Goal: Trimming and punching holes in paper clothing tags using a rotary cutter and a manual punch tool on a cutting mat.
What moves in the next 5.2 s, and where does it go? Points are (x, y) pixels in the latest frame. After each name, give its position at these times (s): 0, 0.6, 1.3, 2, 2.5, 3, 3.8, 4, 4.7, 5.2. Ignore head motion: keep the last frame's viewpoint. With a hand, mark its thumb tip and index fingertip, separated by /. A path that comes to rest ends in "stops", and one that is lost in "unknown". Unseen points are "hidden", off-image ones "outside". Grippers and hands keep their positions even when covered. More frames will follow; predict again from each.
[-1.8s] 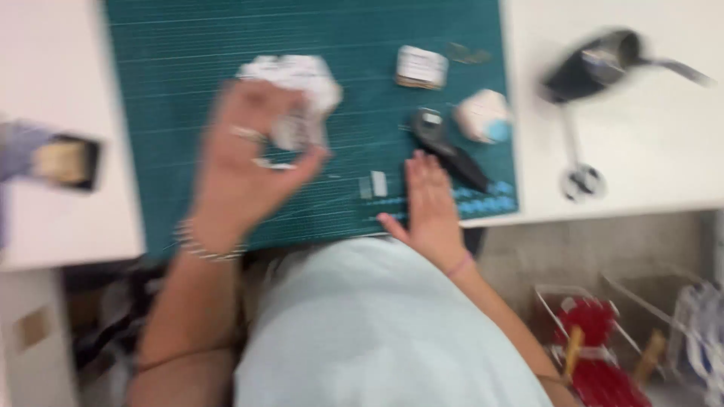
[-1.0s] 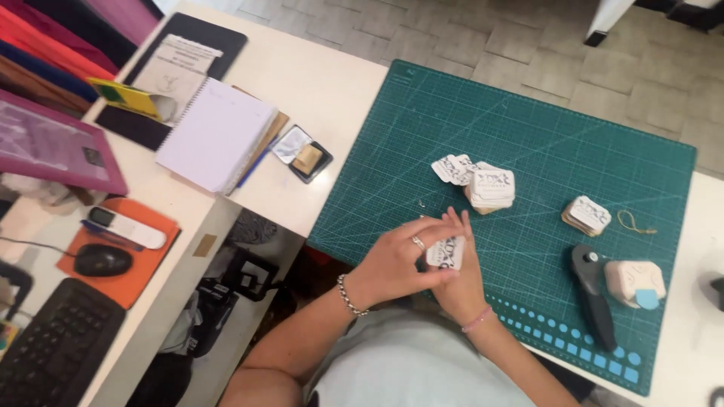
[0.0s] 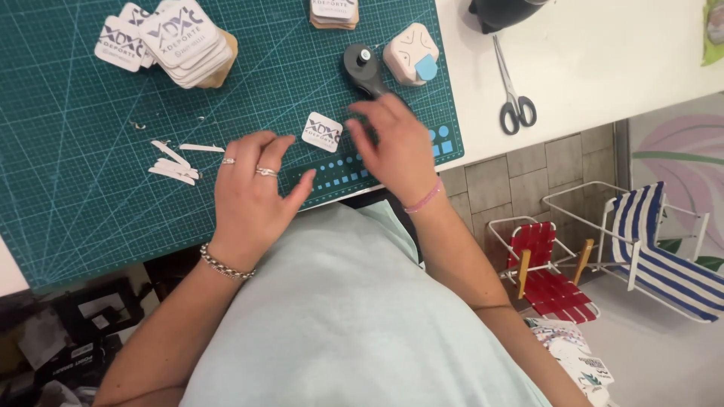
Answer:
black rotary cutter: (371, 81) (425, 112) (383, 165) (375, 166) (374, 165) (371, 165) (374, 162) (373, 160) (375, 152) (370, 136)
white printed paper tag: (322, 132) (341, 138) (332, 134) (332, 133) (332, 133) (331, 132) stops
left hand: (310, 169)/(291, 137) (336, 156)/(342, 133) (329, 149)/(338, 139) (328, 153)/(338, 142) (327, 152)/(338, 143) (326, 150)/(332, 142) (324, 150)/(327, 143) (325, 153)/(326, 146) (321, 153)/(325, 144) (319, 152)/(325, 145)
right hand: (351, 122)/(351, 110) (426, 136)/(437, 105) (386, 194)/(399, 167) (379, 194)/(387, 169) (377, 193)/(388, 168) (370, 193)/(387, 173) (371, 192)/(390, 190) (370, 191)/(389, 190) (370, 182)/(390, 180) (364, 165)/(383, 161)

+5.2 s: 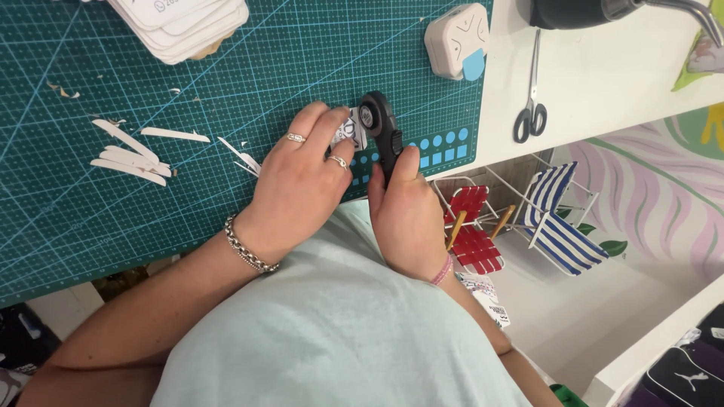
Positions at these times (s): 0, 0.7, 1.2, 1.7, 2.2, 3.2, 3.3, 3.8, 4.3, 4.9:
black rotary cutter: (386, 132) (421, 98) (481, 174) stops
cream punch with blue lever: (458, 42) (458, 42) (457, 49) (418, 80) (391, 96) (379, 116) (376, 120) (421, 105) (391, 137) (450, 123)
white printed paper tag: (350, 129) (343, 152) (402, 118) (396, 113) (381, 136) (330, 150) (324, 151) (318, 174) (335, 149) (328, 143)
left hand: (333, 154)/(342, 147) (334, 175)/(345, 123) (391, 151)/(400, 106) (383, 138)/(398, 103) (389, 172)/(379, 141) (334, 150)/(327, 132) (328, 153)/(321, 136) (320, 180)/(330, 139) (308, 145)/(289, 144) (298, 150)/(337, 108)
right hand: (377, 169)/(400, 169) (408, 115)/(442, 82) (439, 83)/(485, 31) (420, 122)/(453, 44) (406, 155)/(430, 73) (391, 172)/(433, 96) (388, 177)/(425, 98) (442, 167)/(463, 86) (404, 180)/(400, 120) (445, 156)/(478, 105)

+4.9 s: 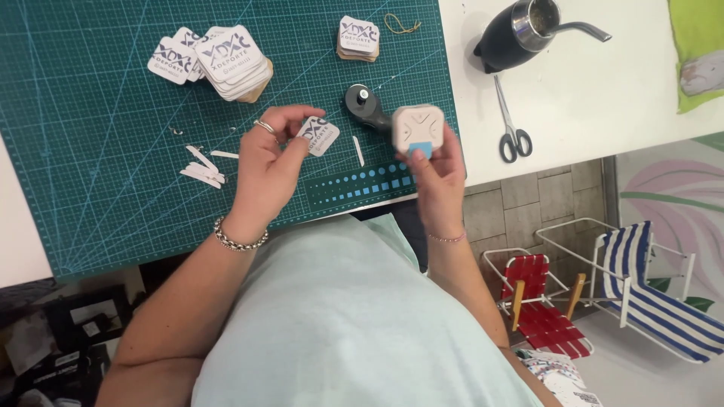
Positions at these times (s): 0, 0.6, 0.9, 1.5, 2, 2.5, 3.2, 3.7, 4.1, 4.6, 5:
black rotary cutter: (379, 118) (379, 118) (374, 114) (356, 155) (354, 158) (354, 155) (351, 148) (349, 143) (347, 137) (343, 130) (337, 117)
cream punch with blue lever: (419, 131) (442, 112) stops
left hand: (300, 144)/(319, 110) (318, 147)/(308, 131) (314, 145)/(300, 119) (321, 153)/(314, 130) (321, 152)/(313, 132) (319, 152)/(312, 133) stops
right hand: (415, 151)/(437, 116) (443, 124)/(463, 104) (375, 134)/(389, 100) (367, 178)/(372, 174) (365, 180)/(376, 184) (363, 179)/(382, 184) (364, 175)/(382, 179) (362, 171)/(379, 174) (358, 166)/(378, 168) (356, 160)/(375, 161) (349, 143)/(369, 143)

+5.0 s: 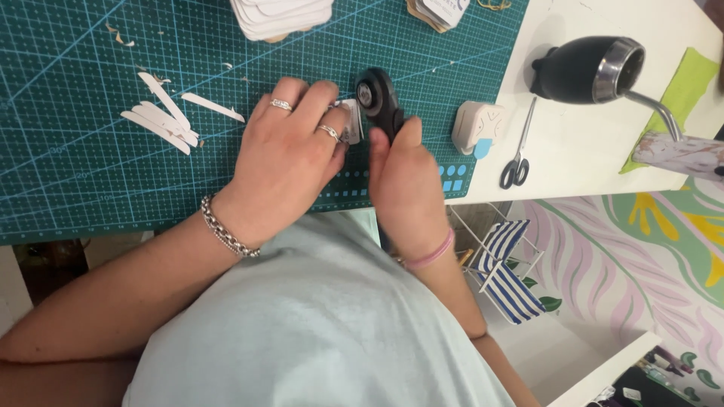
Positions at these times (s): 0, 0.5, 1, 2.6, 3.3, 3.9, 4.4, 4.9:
black rotary cutter: (382, 106) (427, 103) (466, 146) (444, 113) stops
cream punch with blue lever: (478, 128) (478, 128) (478, 128) (408, 129) (394, 124) (382, 138) (395, 134) (413, 143)
white printed paper tag: (348, 121) (346, 123) (309, 115) (277, 80) (329, 108) (342, 142) (347, 145) (353, 147)
left hand: (334, 139)/(336, 119) (342, 143)/(341, 104) (311, 136)/(301, 98) (284, 84)/(280, 55) (327, 112)/(302, 95) (350, 149)/(332, 134) (360, 151)/(339, 118) (359, 161)/(341, 132)
right hand: (375, 134)/(397, 142) (418, 128)/(441, 98) (448, 160)/(469, 141) (408, 167)/(430, 100) (401, 158)/(404, 112) (380, 175)/(409, 116) (399, 168)/(416, 116) (412, 178)/(440, 125)

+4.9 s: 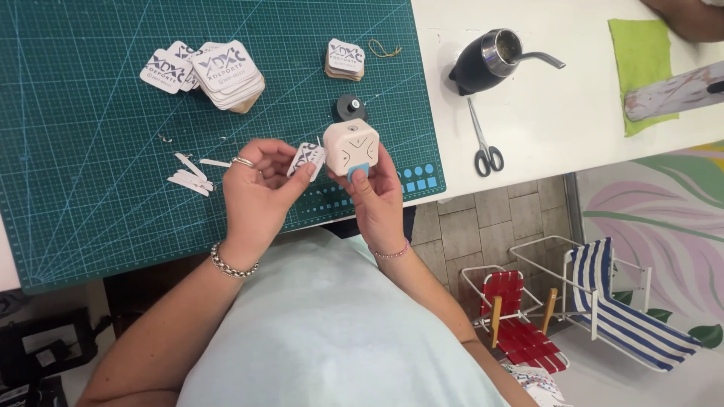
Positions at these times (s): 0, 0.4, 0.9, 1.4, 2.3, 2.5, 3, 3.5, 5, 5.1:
cream punch with blue lever: (352, 148) (346, 153) (355, 149) (392, 137) (437, 135) (434, 135) (425, 114) stops
white printed paper tag: (307, 161) (309, 162) (320, 161) (349, 143) (349, 54) stops
white printed paper tag: (162, 71) (162, 71) (162, 71) (162, 71) hidden hidden (187, 66) (230, 68) stops
left hand: (310, 166)/(293, 151) (316, 170)/(303, 156) (314, 162)/(309, 153) (338, 143)/(336, 136) (344, 35)/(337, 28) (334, 25)/outside (230, 83)/(217, 46) (264, 75)/(237, 42) (248, 64)/(238, 27) (246, 63)/(236, 25)
right hand: (356, 169)/(368, 132) (349, 172)/(363, 132) (363, 168)/(367, 136) (394, 155)/(414, 127) (432, 152)/(455, 132) (430, 152)/(453, 131) (436, 123)/(443, 115) (364, 162)/(386, 130) (246, 209)/(255, 127) (220, 220)/(226, 137)

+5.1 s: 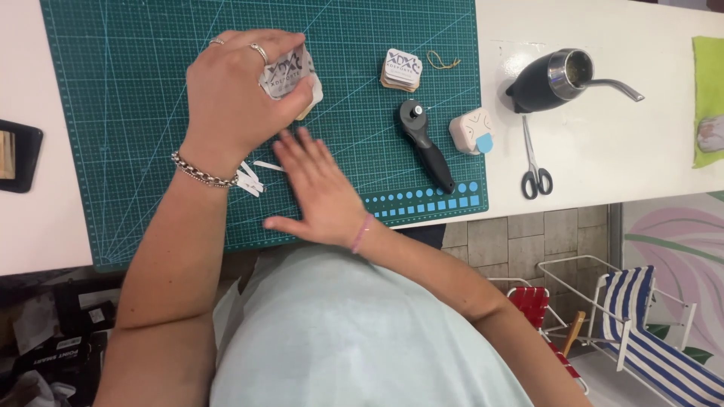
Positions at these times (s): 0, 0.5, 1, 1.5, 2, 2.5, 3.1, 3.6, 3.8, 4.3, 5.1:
black rotary cutter: (425, 145) (425, 145) (425, 145) (425, 145) (425, 145) (425, 145) (425, 145) (421, 140) (431, 136) (408, 201) (403, 203)
white printed paper tag: (286, 72) (278, 59) (293, 74) (216, 93) (220, 94) (250, 143) (241, 176) (356, 179) (362, 180) stops
left hand: (305, 77)/(299, 39) (295, 70)/(290, 23) (308, 83)/(299, 42) (228, 119)/(211, 74) (231, 118)/(219, 84) (260, 141)/(260, 122) (246, 183)/(233, 164) (357, 187)/(364, 159) (354, 191)/(356, 145) (368, 188)/(365, 171) (370, 186)/(366, 168)
right hand: (264, 225)/(276, 144) (248, 193)/(234, 171) (358, 134)/(349, 123) (428, 181)/(419, 178) (429, 193)/(422, 189) (432, 182)/(426, 180) (430, 185)/(424, 186) (420, 160)/(436, 134) (435, 161)/(440, 137) (409, 224)/(415, 213) (405, 227)/(415, 213)

